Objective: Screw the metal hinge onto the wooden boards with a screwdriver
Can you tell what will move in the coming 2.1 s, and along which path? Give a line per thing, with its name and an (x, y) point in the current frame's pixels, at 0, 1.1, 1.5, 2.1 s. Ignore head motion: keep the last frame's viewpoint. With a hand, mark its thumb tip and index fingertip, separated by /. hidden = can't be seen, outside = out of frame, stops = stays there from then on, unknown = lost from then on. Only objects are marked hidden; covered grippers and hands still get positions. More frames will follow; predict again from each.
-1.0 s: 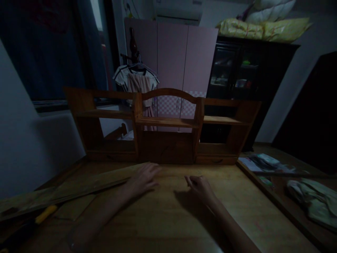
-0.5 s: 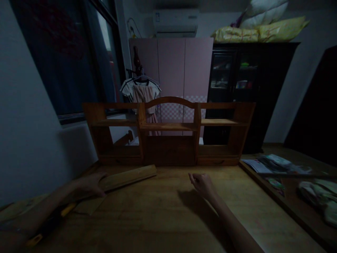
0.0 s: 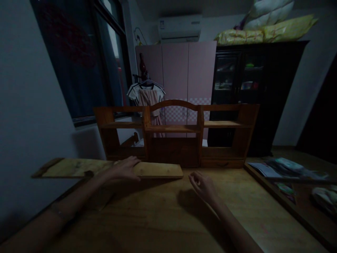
long wooden board: (110, 169) (176, 183) stops
left hand: (138, 180)/(141, 162) (171, 192)/(172, 171) (167, 194)/(167, 173) (168, 194)/(168, 173)
right hand: (191, 176)/(192, 180) (185, 198)/(188, 176) (185, 196)/(188, 174) (185, 195)/(187, 175)

